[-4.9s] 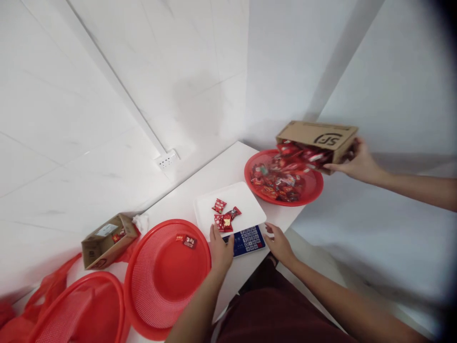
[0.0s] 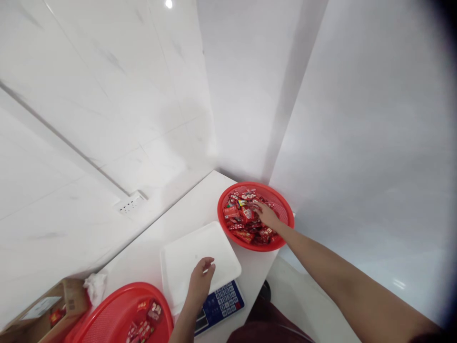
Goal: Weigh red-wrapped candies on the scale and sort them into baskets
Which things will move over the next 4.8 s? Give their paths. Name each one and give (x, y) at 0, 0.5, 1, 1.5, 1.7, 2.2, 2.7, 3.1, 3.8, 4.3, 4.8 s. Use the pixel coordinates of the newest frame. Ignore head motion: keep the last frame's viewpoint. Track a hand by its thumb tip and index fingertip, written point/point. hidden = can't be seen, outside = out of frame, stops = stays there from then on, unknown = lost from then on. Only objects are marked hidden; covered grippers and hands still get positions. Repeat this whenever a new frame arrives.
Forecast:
dark red candy with white lettering: hidden hidden (205, 240) (207, 242) (208, 246) (207, 250) (215, 247) (213, 249) (212, 252) (197, 251) (183, 252)
dark red square candy: hidden hidden (215, 253) (198, 257) stops
red polka-dot candy: hidden hidden hidden (187, 267) (185, 269) (184, 267) (188, 273) (182, 280) hidden hidden (161, 293)
small red candy with cream label: hidden hidden hidden hidden hidden hidden (189, 264) (189, 264) (190, 264) (181, 273) (180, 275)
large red candy packet: hidden hidden (218, 245) (217, 258) (218, 259) (217, 262) (225, 258) (225, 259) (224, 255) (211, 256) (204, 266)
left hand: (215, 264)/(214, 261) (220, 244)/(218, 238) (204, 256)/(205, 253) (183, 263)/(190, 262) (180, 265)/(187, 264) (183, 267)/(183, 261) (191, 274)/(183, 258) (184, 273)/(179, 270) (194, 263)/(191, 266) (182, 269)/(184, 267) (180, 276)/(178, 277)
right hand: (256, 209)/(252, 202) (239, 215)/(237, 216) (212, 248)/(210, 245) (214, 248)/(212, 251) (215, 251)/(214, 255) (214, 254)/(212, 260) (221, 252)/(220, 255) (219, 254)/(220, 254) (216, 257)/(218, 258) (203, 260)/(203, 249) (191, 275)/(190, 271)

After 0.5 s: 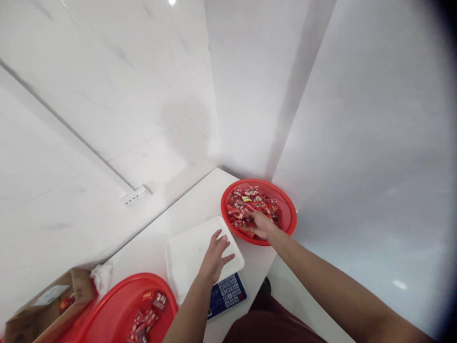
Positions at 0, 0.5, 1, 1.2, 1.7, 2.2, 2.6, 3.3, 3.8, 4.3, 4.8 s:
dark red candy with white lettering: hidden (210, 232) (212, 235) (213, 239) (212, 243) (219, 240) (218, 242) (217, 245) (202, 244) (190, 243) (190, 243)
dark red square candy: hidden (220, 245) (203, 249) stops
red polka-dot candy: hidden hidden (193, 258) (191, 260) (190, 258) (193, 264) (187, 271) hidden hidden (169, 279) (169, 279)
small red candy with cream label: hidden hidden hidden hidden hidden (195, 255) (195, 255) (195, 255) (188, 262) (189, 263) (191, 270)
large red candy packet: hidden (223, 237) (222, 250) (223, 251) (222, 254) (229, 251) (229, 252) (229, 248) (216, 248) (211, 255) (210, 253)
left hand: (225, 237)/(223, 231) (210, 247)/(210, 245) (189, 254)/(195, 254) (186, 256)/(192, 255) (189, 258)/(189, 252) (197, 265)/(189, 250) (189, 264)/(185, 261) (199, 255)/(196, 258) (189, 258)/(190, 258) (188, 264)/(186, 266) (185, 263)/(189, 265)
right hand: (244, 210)/(241, 211) (217, 240)/(216, 238) (219, 241)/(217, 244) (220, 244)/(218, 248) (218, 247)/(217, 252) (225, 245)/(225, 248) (224, 247)/(224, 247) (221, 250)/(223, 250) (209, 252)/(207, 242) (198, 263)/(197, 260) (197, 266)/(200, 264)

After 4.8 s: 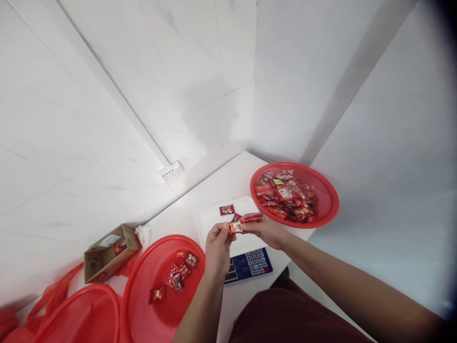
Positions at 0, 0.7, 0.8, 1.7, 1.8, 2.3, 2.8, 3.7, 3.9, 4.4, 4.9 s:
red polka-dot candy: (211, 236) (211, 236) (211, 236) (211, 236) (211, 236) (211, 236) (211, 236) (222, 233) (223, 225) (216, 200) (216, 200)
small red candy with cream label: (236, 228) (239, 227) (239, 226) (240, 223) (240, 221) (239, 222) (239, 228) (229, 234) (226, 226) (220, 208) (220, 208)
large red candy packet: (251, 218) (256, 217) (256, 217) (257, 215) (259, 214) (258, 214) (256, 222) (259, 229) (260, 223) (257, 232) (232, 208)
left hand: (227, 223)/(229, 227) (231, 223)/(231, 225) (232, 222)/(231, 225) (231, 220)/(233, 222) (232, 221)/(234, 222) (233, 222)/(235, 225) (231, 228)/(233, 231) (229, 236)/(219, 224) (231, 225)/(226, 217) (206, 257)/(207, 257) unknown
right hand: (240, 227)/(240, 226) (244, 227)/(244, 225) (244, 227)/(244, 224) (244, 222)/(246, 223) (245, 222)/(246, 224) (245, 221)/(246, 222) (244, 228)/(243, 227) (249, 228)/(250, 230) (251, 228)/(252, 225) (258, 238)/(254, 232) (257, 237)/(263, 221)

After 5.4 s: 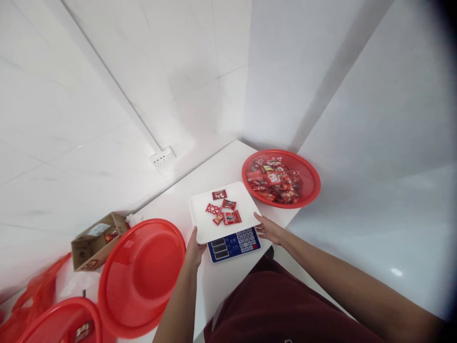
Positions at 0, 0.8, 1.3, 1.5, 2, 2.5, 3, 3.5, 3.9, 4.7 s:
red plastic basket: (143, 276) (143, 276) (143, 276) (143, 276) (143, 276) (143, 276) (143, 276) (143, 276) (153, 239) (160, 228)
digital scale with white tray: (227, 221) (222, 205) (221, 197) stops
yellow and blue candy: (268, 168) (268, 168) (268, 168) (268, 168) (268, 168) (268, 168) (268, 168) (268, 168) (265, 166) (243, 180)
left hand: (197, 228)/(202, 228) (194, 208)/(198, 210) (195, 200)/(198, 201) (194, 201)/(198, 202) (197, 203)/(199, 204) (199, 211)/(199, 212) (198, 211)/(198, 212) (195, 215)/(184, 212) (187, 229)/(171, 223) (220, 194)/(217, 191)
right hand: (253, 213)/(252, 218) (244, 202)/(243, 204) (242, 203)/(240, 198) (243, 202)/(241, 197) (243, 204)/(242, 199) (260, 215)/(257, 210) (268, 190)/(264, 187) (247, 187)/(242, 185) (267, 169)/(262, 161) (244, 172)/(239, 175)

